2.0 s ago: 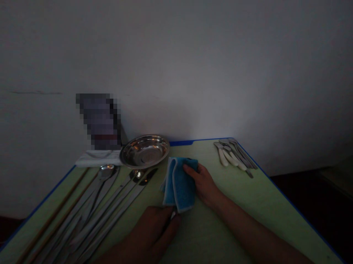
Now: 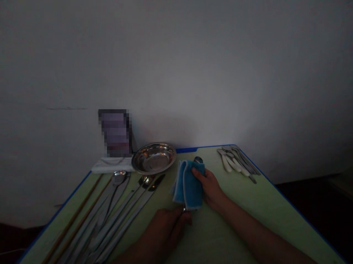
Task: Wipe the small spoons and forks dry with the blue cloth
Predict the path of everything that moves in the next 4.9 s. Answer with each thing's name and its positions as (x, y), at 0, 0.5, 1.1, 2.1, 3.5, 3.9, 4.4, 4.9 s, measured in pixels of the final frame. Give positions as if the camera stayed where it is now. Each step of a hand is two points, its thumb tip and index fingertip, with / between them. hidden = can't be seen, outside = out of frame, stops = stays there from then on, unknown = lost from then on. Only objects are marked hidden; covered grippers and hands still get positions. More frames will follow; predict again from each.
blue cloth: (189, 184) (194, 174) (191, 179) (198, 224) (244, 207) (232, 203) (211, 221) (237, 200)
small steel spoon: (185, 207) (189, 204) (186, 204) (180, 192) (211, 194) (204, 195) (187, 211) (199, 197)
left hand: (189, 214)/(187, 231) (190, 219)/(189, 237) (189, 215)/(187, 231) (177, 191)/(181, 188) (192, 209)/(197, 212) (180, 197)/(195, 215) (184, 224)/(188, 219) (177, 198)/(182, 217)
right hand: (194, 169)/(191, 169) (204, 164)/(197, 165) (199, 165)/(194, 167) (182, 211)/(185, 209) (222, 192)/(227, 192) (217, 195)/(217, 191) (198, 210)/(198, 205) (220, 190)/(223, 190)

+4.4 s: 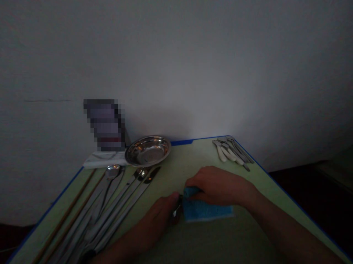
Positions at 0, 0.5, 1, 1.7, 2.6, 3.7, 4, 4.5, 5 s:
blue cloth: (205, 208) (230, 186) (226, 189) (216, 196) (206, 178) (188, 162) (189, 162) (182, 166) (188, 159)
small steel spoon: (182, 200) (194, 187) (193, 188) (187, 183) (163, 185) (166, 198) (167, 200) (171, 206) (178, 191)
left hand: (180, 212)/(184, 208) (172, 189)/(178, 206) (177, 204)/(177, 201) (163, 184)/(176, 184) (161, 176)/(168, 186) (170, 180)/(173, 201) (171, 182)/(172, 204) (178, 187)/(177, 207) (184, 197)/(186, 207)
right hand: (192, 199)/(193, 194) (214, 178)/(217, 178) (209, 182)/(216, 179) (201, 183)/(205, 183) (197, 164)/(203, 170) (200, 154)/(190, 155) (201, 153)/(190, 154) (193, 156)/(183, 158) (186, 164)/(184, 160)

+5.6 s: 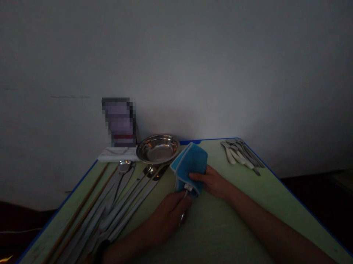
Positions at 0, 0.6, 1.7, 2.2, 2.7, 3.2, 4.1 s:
blue cloth: (190, 169) (198, 162) (195, 164) (195, 164) (195, 165) (194, 163) (197, 160)
small steel spoon: (186, 194) (195, 188) stops
left hand: (192, 197)/(188, 213) (197, 209)/(189, 226) (194, 209)/(195, 215) (197, 208)/(196, 219) (192, 210)/(197, 218) (191, 211)/(195, 221) (196, 211)/(194, 225)
right hand: (191, 176)/(186, 169) (199, 157)/(193, 157) (195, 160)/(190, 161) (195, 161)/(190, 161) (195, 165)/(191, 163) (194, 165)/(191, 162) (197, 160)/(196, 157)

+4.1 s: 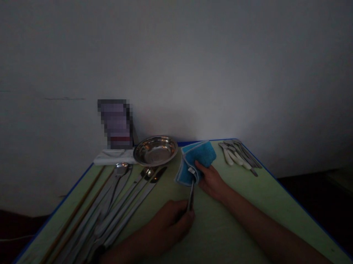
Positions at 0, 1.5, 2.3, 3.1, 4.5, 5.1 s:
small steel spoon: (192, 191) (191, 192) (191, 192) (191, 193) (184, 188) (185, 189)
left hand: (194, 213)/(192, 228) (195, 216)/(194, 231) (194, 215)/(190, 232) (194, 217)/(190, 235) (179, 188)/(183, 209) (186, 191)/(184, 215)
right hand: (194, 162)/(193, 159) (193, 162)/(190, 161) (193, 169)/(192, 165) (194, 168)/(193, 164) (194, 164)/(192, 160) (196, 160)/(191, 159)

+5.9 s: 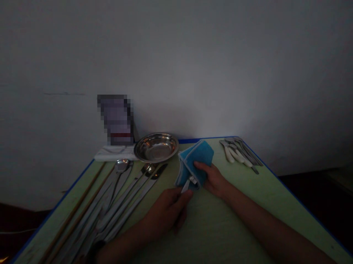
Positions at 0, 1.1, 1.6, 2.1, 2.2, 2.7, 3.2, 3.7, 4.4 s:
small steel spoon: (186, 187) (187, 189) (190, 186) (187, 187) (188, 187) (195, 192) (189, 188) (189, 188) (193, 196)
left hand: (192, 190)/(188, 211) (192, 194)/(188, 216) (192, 196)/(188, 217) (191, 194)/(188, 215) (191, 195)/(188, 214) (198, 211)/(205, 219) (189, 188)/(190, 208) (192, 192)/(190, 213) (192, 210)/(182, 234)
right hand: (195, 163)/(192, 160) (192, 169)/(193, 155) (200, 154)/(195, 156) (198, 159)/(193, 160) (197, 161)/(193, 162) (201, 154)/(196, 156) (191, 166)/(189, 172) (192, 165)/(189, 170) (202, 154)/(199, 155)

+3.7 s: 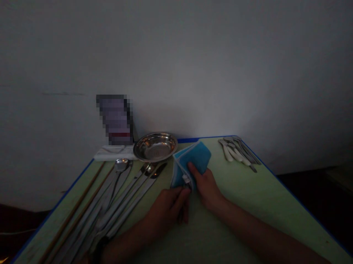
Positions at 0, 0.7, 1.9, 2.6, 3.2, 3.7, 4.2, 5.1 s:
blue cloth: (191, 164) (199, 160) (200, 158) (200, 158) (200, 158) (200, 158) (196, 157) (198, 160)
small steel spoon: (188, 186) (191, 195) (189, 183) (189, 185) (189, 184) (188, 183) stops
left hand: (190, 190)/(189, 211) (191, 209)/(182, 231) (186, 188)/(183, 212) (188, 193)/(185, 216) (186, 190)/(185, 212) (186, 188)/(184, 212) (184, 183)/(183, 204) (184, 186)/(181, 208)
right hand: (191, 164)/(188, 169) (201, 153)/(198, 154) (203, 151)/(198, 151) (199, 154)/(196, 153) (201, 152)/(197, 155) (202, 151)/(197, 153) (196, 159)/(193, 158) (202, 152)/(197, 154)

